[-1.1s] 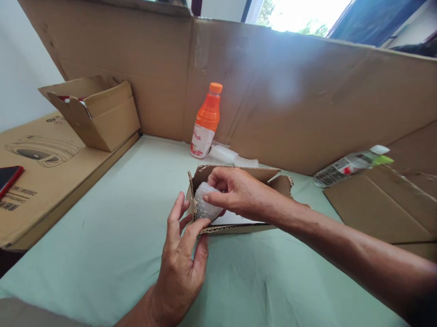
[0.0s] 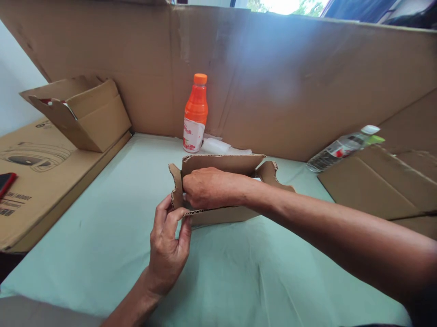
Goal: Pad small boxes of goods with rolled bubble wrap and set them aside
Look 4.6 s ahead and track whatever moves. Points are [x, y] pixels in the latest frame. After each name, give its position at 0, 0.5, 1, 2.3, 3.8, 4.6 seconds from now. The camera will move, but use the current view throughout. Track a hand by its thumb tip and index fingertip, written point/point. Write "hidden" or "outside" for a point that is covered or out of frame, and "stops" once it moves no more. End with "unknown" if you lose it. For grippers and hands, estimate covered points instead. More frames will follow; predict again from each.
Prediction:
small cardboard box holding a white carton: [225, 195] [229, 192] [286, 227] [349, 187] [358, 182] [358, 182]
small cardboard box holding snack bags: [83, 114] [83, 114] [83, 114] [83, 114] [83, 114] [161, 180]
roll of bubble wrap: [185, 196] [189, 200] [231, 230] hidden hidden hidden
left hand: [185, 216]/[190, 211] [177, 227]/[166, 204] [227, 260]/[217, 221] [310, 213]/[306, 195] [133, 150]/[132, 137] [109, 202]/[111, 205]
right hand: [184, 197]/[188, 203] [274, 216]/[275, 203] [292, 252]/[292, 239] [345, 216]/[340, 217] [200, 228]/[194, 209] [213, 220]/[216, 193]

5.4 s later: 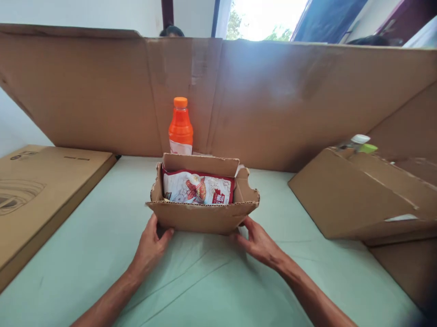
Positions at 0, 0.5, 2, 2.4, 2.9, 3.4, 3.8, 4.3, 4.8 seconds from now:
small cardboard box holding snack bags: [200, 197] [193, 198] [196, 201] [209, 193] [208, 181] stops
strip of bubble wrap: [242, 172] [248, 171] [272, 248] [294, 252] [270, 251] [260, 281] outside outside outside
strip of bubble wrap: hidden [245, 168] [263, 228] [265, 232] [267, 236] stops
left hand: [171, 226]/[167, 216] [170, 230]/[163, 221] [170, 231]/[159, 213] [176, 211]/[172, 199] [183, 252]/[182, 233] [216, 297]/[209, 265] [213, 288]/[205, 266] [197, 279]/[194, 262] [135, 290]/[152, 275]
right hand: [235, 230]/[227, 213] [258, 187]/[252, 181] [290, 276]/[285, 255] [234, 218]/[231, 209] [273, 243]/[267, 229] [270, 288]/[270, 292] [289, 300]/[280, 286] outside/[178, 304] [220, 314]/[220, 321]

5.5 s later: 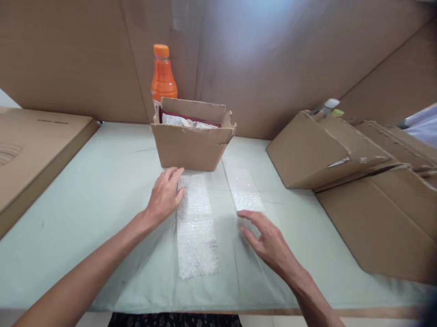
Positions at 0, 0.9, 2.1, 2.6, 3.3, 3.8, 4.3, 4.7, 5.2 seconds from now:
strip of bubble wrap: [196, 227] [185, 268] [191, 223] [188, 206] [187, 221] [185, 227] [182, 230] [188, 241] [207, 213]
strip of bubble wrap: [242, 184] [194, 213] [191, 205] [188, 199] [188, 215] [185, 223] [183, 230] [189, 241] [207, 213]
left hand: [182, 191]/[185, 174] [186, 211]/[179, 188] [158, 262]/[190, 242] [177, 224]/[179, 206] [176, 238]/[180, 220] [174, 241]/[179, 222] [173, 240]/[163, 219] [186, 249]/[168, 216] [188, 215]/[177, 187]
right hand: [242, 226]/[235, 216] [201, 252]/[190, 253] [206, 247]/[197, 245] [211, 243]/[200, 237] [205, 243]/[198, 236] [199, 245]/[193, 235] [191, 234]/[185, 227] [189, 249]/[189, 224] [210, 213]/[202, 206]

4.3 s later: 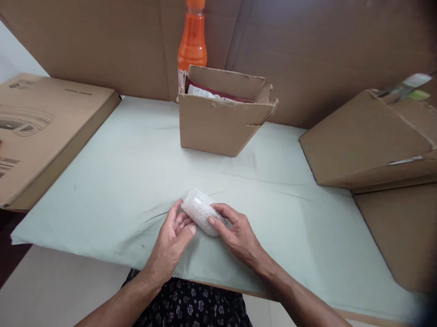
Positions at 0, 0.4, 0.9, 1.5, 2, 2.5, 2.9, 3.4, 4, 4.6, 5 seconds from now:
small cardboard box holding snack bags: [222, 113] [222, 113] [222, 113] [219, 144] [220, 177] [212, 172] [212, 172] [233, 168] [356, 226] outside outside
strip of bubble wrap: [201, 212] [208, 223] [232, 199] [210, 187] [194, 179] [194, 176] [207, 178] [230, 174] [328, 219] [417, 251] hidden
strip of bubble wrap: [201, 212] [208, 223] [232, 199] [210, 187] [194, 179] [194, 176] [207, 178] [230, 174] [328, 219] [417, 251] hidden
left hand: [193, 220]/[181, 199] [204, 230]/[187, 197] [210, 198]/[201, 169] [190, 160]/[205, 162] [176, 207]/[197, 208] [181, 200]/[199, 196] [156, 198]/[132, 167] [188, 194]/[176, 176] [273, 218]/[258, 194] [332, 219]/[331, 199] [366, 258]/[369, 227]
right hand: [210, 217]/[204, 209] [209, 231]/[209, 207] [235, 199]/[225, 191] unknown

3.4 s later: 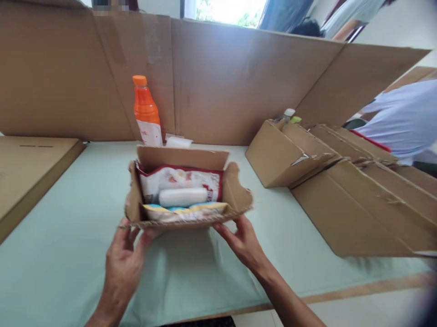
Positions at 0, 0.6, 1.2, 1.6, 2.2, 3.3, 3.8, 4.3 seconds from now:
small cardboard box holding snack bags: [184, 191] [276, 214] [332, 231] [339, 226] [325, 210] stops
strip of bubble wrap: [183, 196] [258, 214] [313, 221] hidden hidden hidden hidden hidden
strip of bubble wrap: [183, 196] [258, 214] [313, 221] hidden hidden hidden hidden hidden
left hand: [147, 224]/[137, 208] [221, 225]/[211, 207] [263, 213]/[261, 198] [296, 237]/[292, 212] [241, 299]/[242, 289] [178, 293]/[185, 268] [165, 304]/[176, 284] [196, 266]/[203, 251]
right hand: [213, 222]/[214, 210] [288, 257]/[292, 247] [319, 275]/[328, 271] [309, 276]/[337, 267] [251, 261]/[246, 245] [195, 297]/[193, 264] [391, 217]/[365, 204] unknown

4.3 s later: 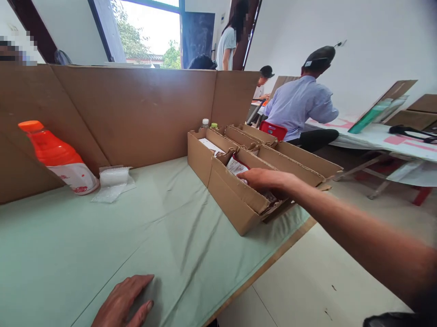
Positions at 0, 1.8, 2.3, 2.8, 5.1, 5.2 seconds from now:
loose sheet of bubble wrap: hidden hidden hidden hidden [308, 150] [310, 139]
small roll of bubble wrap: hidden hidden hidden hidden [237, 140] [249, 119]
left hand: [146, 301]/[153, 279] [161, 219]/[164, 218] [162, 222]/[165, 221] [159, 221]/[163, 221] [245, 135]/[242, 133] [248, 114]/[247, 114]

